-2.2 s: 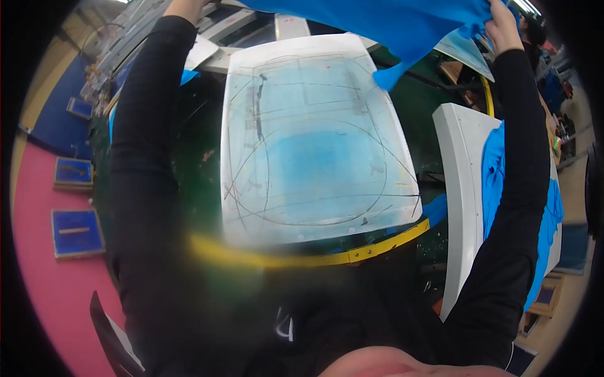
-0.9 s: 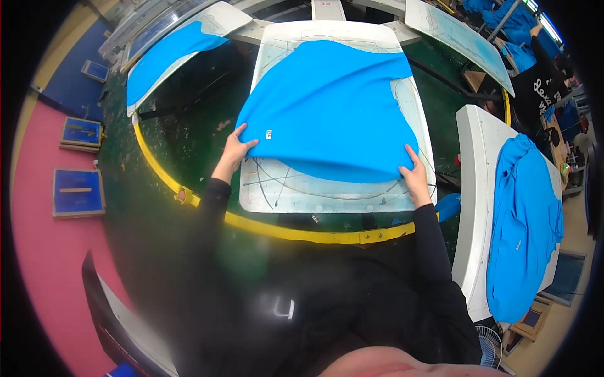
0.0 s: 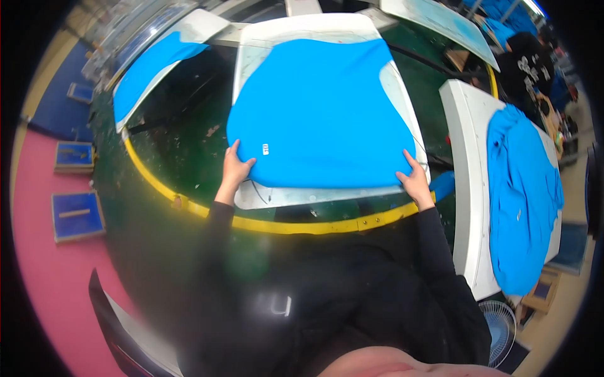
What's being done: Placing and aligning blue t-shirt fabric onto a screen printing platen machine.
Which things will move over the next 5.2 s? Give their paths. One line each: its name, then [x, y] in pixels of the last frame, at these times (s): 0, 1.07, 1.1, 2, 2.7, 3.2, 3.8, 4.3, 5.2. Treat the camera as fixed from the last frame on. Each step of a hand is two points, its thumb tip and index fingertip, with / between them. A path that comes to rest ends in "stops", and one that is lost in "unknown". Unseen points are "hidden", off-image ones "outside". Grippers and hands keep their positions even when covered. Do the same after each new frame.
blue t-shirt fabric panel: [319, 118] [336, 124] [341, 121] [150, 64] stops
blue t-shirt fabric panel: [522, 196] [522, 196] [522, 196] [524, 203] [497, 213] [483, 199] [466, 200] [407, 187] [366, 13]
left hand: [254, 161]/[238, 140] [260, 179]/[245, 157] [261, 174]/[245, 152] [343, 183]/[346, 153] [481, 197]/[474, 201] [456, 188]/[457, 192] [419, 182]/[426, 184] [292, 163]/[237, 124] outside
right hand: [399, 174]/[405, 150] [396, 190]/[401, 179] [398, 191]/[402, 181] [502, 230]/[504, 229] [437, 261]/[438, 256] [516, 237]/[514, 246] [437, 238]/[442, 247] [453, 220]/[454, 210] outside

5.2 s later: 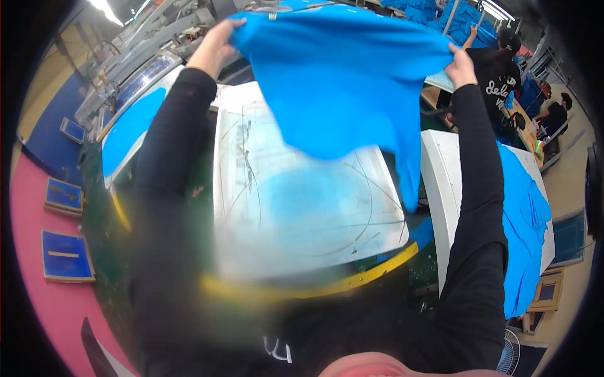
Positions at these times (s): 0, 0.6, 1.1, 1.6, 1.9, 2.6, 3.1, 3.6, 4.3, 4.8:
blue t-shirt fabric panel: [340, 80] [294, 105] [278, 172] [294, 64] [290, 74] [267, 184] [262, 207] [268, 215] [303, 238] [327, 261]
left hand: [244, 16]/[245, 20] [221, 94]/[224, 91] [239, 186]/[229, 167] [225, 54]/[213, 44] [213, 69]/[206, 56] [236, 206]/[222, 183] [240, 235]/[221, 209] [243, 245]/[221, 219] [252, 258]/[240, 243] [254, 265]/[231, 245]
right hand: [447, 41]/[445, 38] [405, 95]/[404, 85] [361, 187]/[365, 170] [379, 48]/[389, 33] [385, 59]/[394, 40] [363, 197]/[371, 176] [373, 215]/[382, 192] [376, 221]/[384, 197] [364, 237]/[370, 221] [369, 244]/[375, 226]

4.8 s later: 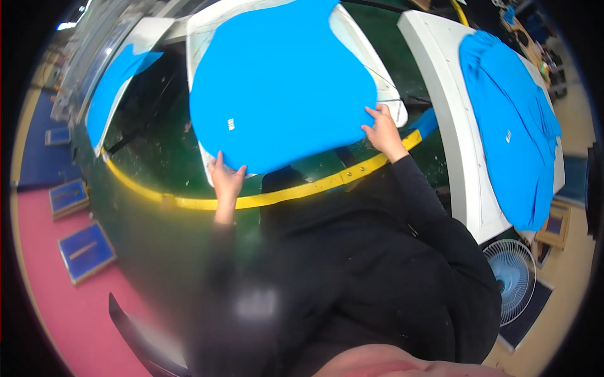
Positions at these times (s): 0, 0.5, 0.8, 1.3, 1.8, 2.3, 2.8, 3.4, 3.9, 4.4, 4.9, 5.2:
blue t-shirt fabric panel: [278, 90] [275, 88] [275, 85] [118, 85] stops
blue t-shirt fabric panel: [510, 127] [510, 127] [513, 134] [514, 136] [523, 154] [484, 147] [373, 42] outside outside [284, 59] [291, 68] [291, 75]
left hand: [245, 168]/[218, 153] [250, 160]/[227, 141] [272, 152]/[250, 128] [283, 155]/[265, 127] [417, 129]/[419, 125] [445, 129]/[446, 135] outside unknown
right hand: [364, 127]/[368, 106] [487, 141]/[489, 138] [492, 142]/[494, 144] [495, 138]/[495, 141] [473, 145]/[471, 138] [511, 163]/[515, 167] unknown

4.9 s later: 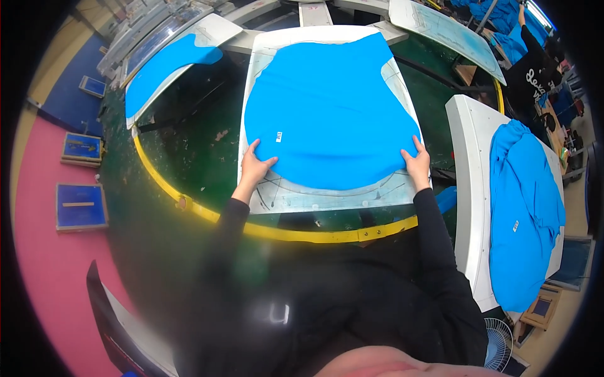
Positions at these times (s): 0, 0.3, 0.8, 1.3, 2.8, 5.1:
blue t-shirt fabric panel: [328, 115] [326, 121] [324, 127] [326, 128] [322, 127] [169, 75]
blue t-shirt fabric panel: [524, 215] [524, 215] [524, 215] [524, 215] [520, 222] [412, 77]
left hand: [277, 159]/[259, 139] [269, 175]/[249, 151] [266, 188]/[246, 161] [267, 189]/[251, 167] [296, 196]/[287, 172] outside
right hand: [401, 151]/[412, 137] [400, 171]/[414, 155] [398, 186]/[412, 167] [399, 188]/[410, 168] [505, 223]/[505, 221] unknown

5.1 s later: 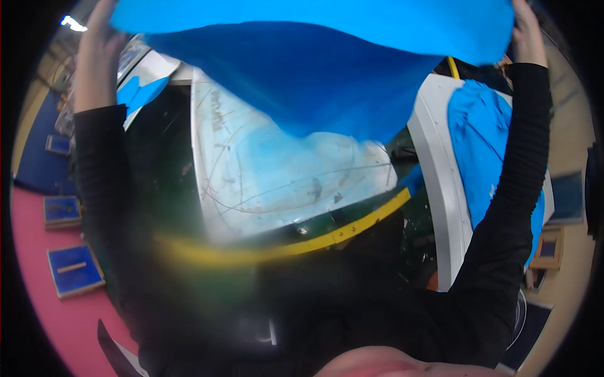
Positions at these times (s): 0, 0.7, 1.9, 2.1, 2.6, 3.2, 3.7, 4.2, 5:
blue t-shirt fabric panel: [316, 57] [264, 2] [253, 127] [252, 133] [261, 146] [261, 147] [259, 150] [260, 149] [287, 164]
left hand: outside [152, 7]/[159, 0] [211, 171]/[192, 157] [219, 188]/[198, 174] [229, 206]/[205, 187] [229, 214]/[205, 196] [229, 218]/[204, 199] [230, 218]/[207, 199] [246, 233]/[221, 212]

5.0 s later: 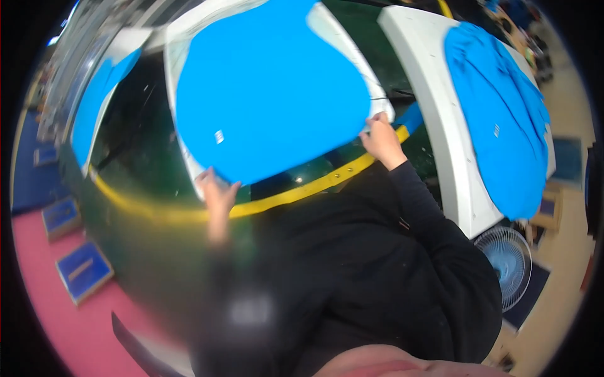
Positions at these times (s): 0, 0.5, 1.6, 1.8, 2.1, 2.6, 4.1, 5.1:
blue t-shirt fabric panel: [269, 94] [283, 86] [141, 92] stops
blue t-shirt fabric panel: [498, 118] [504, 128] [497, 151] [497, 152] [487, 168] [353, 41] [305, 70] [317, 88]
left hand: [239, 185]/[210, 167] [239, 164]/[217, 146] [427, 150]/[423, 147] [439, 164]/[439, 162] [360, 103]/[373, 82] outside [275, 122]/[255, 110] [275, 162]/[246, 144]
right hand: [364, 134]/[369, 122] [478, 133]/[480, 133] [526, 186]/[534, 193] [526, 182]/[528, 183] [560, 161]/[556, 149] outside [378, 76]/[380, 65] [389, 126]/[397, 105]

